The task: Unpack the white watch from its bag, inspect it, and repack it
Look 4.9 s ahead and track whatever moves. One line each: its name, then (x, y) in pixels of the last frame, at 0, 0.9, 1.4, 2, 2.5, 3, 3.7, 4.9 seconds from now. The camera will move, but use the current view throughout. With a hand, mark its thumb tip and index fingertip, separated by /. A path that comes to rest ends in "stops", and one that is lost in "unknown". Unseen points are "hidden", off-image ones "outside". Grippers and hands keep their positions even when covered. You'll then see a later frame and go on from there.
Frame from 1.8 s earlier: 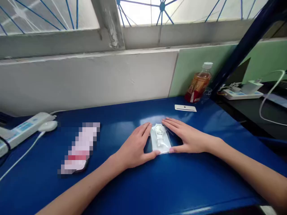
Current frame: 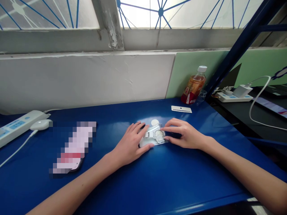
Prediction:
clear plastic bag with white insert: (153, 136) (153, 134) (153, 134) (153, 134) (154, 133) (156, 130) (156, 134) (155, 134)
left hand: (153, 145)/(151, 126) (150, 145)/(145, 125) (150, 146)/(146, 126) (150, 145)/(145, 124) (148, 142)/(147, 127) (144, 136)/(144, 118) (148, 142)/(149, 126) (151, 147)/(146, 124)
right hand: (167, 139)/(158, 131) (168, 143)/(159, 122) (168, 144)/(160, 124) (167, 143)/(161, 121) (168, 145)/(159, 123) (169, 126)/(165, 123) (166, 143)/(159, 126) (167, 145)/(161, 123)

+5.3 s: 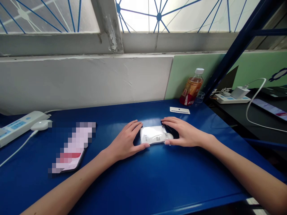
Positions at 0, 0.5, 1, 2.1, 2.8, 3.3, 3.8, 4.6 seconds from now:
right hand: (166, 143)/(160, 124) (158, 139)/(156, 124) (164, 132)/(156, 124) (170, 130)/(159, 127) (164, 135)/(158, 128) (165, 135)/(161, 130) (172, 132)/(167, 126) (169, 137)/(165, 130)

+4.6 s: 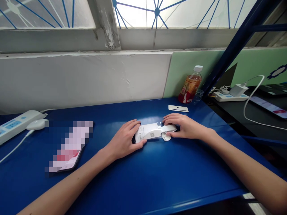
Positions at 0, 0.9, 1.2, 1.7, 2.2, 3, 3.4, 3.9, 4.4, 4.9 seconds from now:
white wristwatch: (167, 128) (183, 112) (189, 112) (171, 114) (156, 113) stops
clear plastic bag with white insert: (149, 132) (151, 134) (152, 134) (164, 139) stops
left hand: (146, 141)/(143, 127) (146, 143)/(143, 124) (148, 146)/(143, 126) (169, 133)/(170, 129) (162, 117)/(170, 128) (161, 118)/(169, 125) (161, 119)/(169, 125) (161, 121)/(169, 126) (161, 120)/(169, 124) (159, 120)/(167, 124)
right hand: (167, 135)/(164, 128) (189, 102)/(183, 109) (197, 95)/(187, 109) (171, 98)/(164, 108) (153, 89)/(138, 96) (154, 93)/(139, 101) (154, 93)/(140, 101) (153, 97)/(139, 103) (153, 96)/(139, 102) (155, 94)/(140, 101)

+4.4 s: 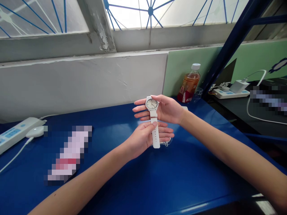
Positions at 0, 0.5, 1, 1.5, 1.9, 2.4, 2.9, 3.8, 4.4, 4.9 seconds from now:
white wristwatch: (153, 115) (153, 115) (155, 117) (153, 117) (154, 117) (153, 115) (154, 115) (154, 116) (154, 109) (155, 112)
left hand: (159, 122)/(168, 126) (158, 122)/(166, 126) (163, 120)/(167, 125) (160, 118)/(170, 129) (163, 124)/(169, 128) (160, 123)/(167, 125) (160, 122)/(169, 127) (165, 125)/(169, 129) (154, 131)/(169, 119) (164, 123)/(167, 126)
right hand: (150, 98)/(136, 105) (153, 96)/(137, 104) (148, 94)/(144, 105) (144, 102)/(136, 102) (146, 109)/(138, 104) (152, 91)/(138, 100) (153, 90)/(138, 102) (151, 92)/(137, 103) (156, 93)/(144, 95) (155, 99)/(142, 102)

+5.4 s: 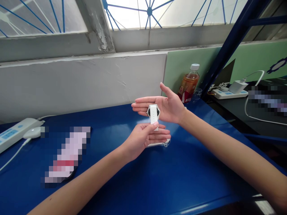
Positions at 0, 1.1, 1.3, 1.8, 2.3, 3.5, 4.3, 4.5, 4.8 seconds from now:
white wristwatch: (154, 116) (158, 119) (164, 123) (168, 126) (162, 130) (158, 131) hidden hidden hidden
clear plastic bag with white insert: (157, 143) (157, 143) (157, 143) (156, 137) (153, 135) stops
left hand: (159, 123)/(166, 128) (160, 126)/(163, 134) (161, 121)/(161, 133) (158, 145)/(158, 129) (157, 141)/(157, 127) stops
right hand: (159, 84)/(136, 103) (162, 116)/(155, 112) (167, 122)/(162, 115) (173, 121)/(166, 120) (167, 125)/(163, 126) (167, 135)/(163, 131) (162, 135)/(158, 138) (163, 137)/(158, 139) (168, 127)/(163, 126)

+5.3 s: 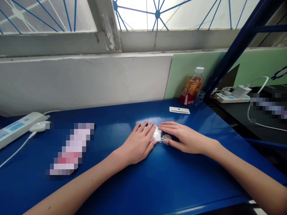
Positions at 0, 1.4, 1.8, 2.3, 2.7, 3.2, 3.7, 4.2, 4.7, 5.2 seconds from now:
white wristwatch: hidden hidden hidden (160, 129) (165, 129) (161, 134) (160, 132) stops
clear plastic bag with white insert: (156, 135) (156, 135) (156, 134) (159, 130) (165, 133) (163, 140) (160, 138) (160, 138) (160, 138) (158, 135)
left hand: (157, 142)/(157, 128) (157, 141)/(157, 127) (157, 141)/(157, 126) (155, 141)/(157, 121) (153, 137)/(152, 118) (159, 153)/(157, 126) (158, 153)/(156, 123) (158, 151)/(157, 124) (159, 152)/(156, 124) (152, 138)/(154, 122)
right hand: (165, 141)/(156, 130) (156, 160)/(157, 129) (166, 131)/(160, 124) (171, 129)/(166, 127) (171, 117)/(169, 120) (167, 132)/(162, 120) (170, 153)/(161, 121) (166, 150)/(160, 122) (168, 150)/(162, 121) (170, 131)/(165, 122)

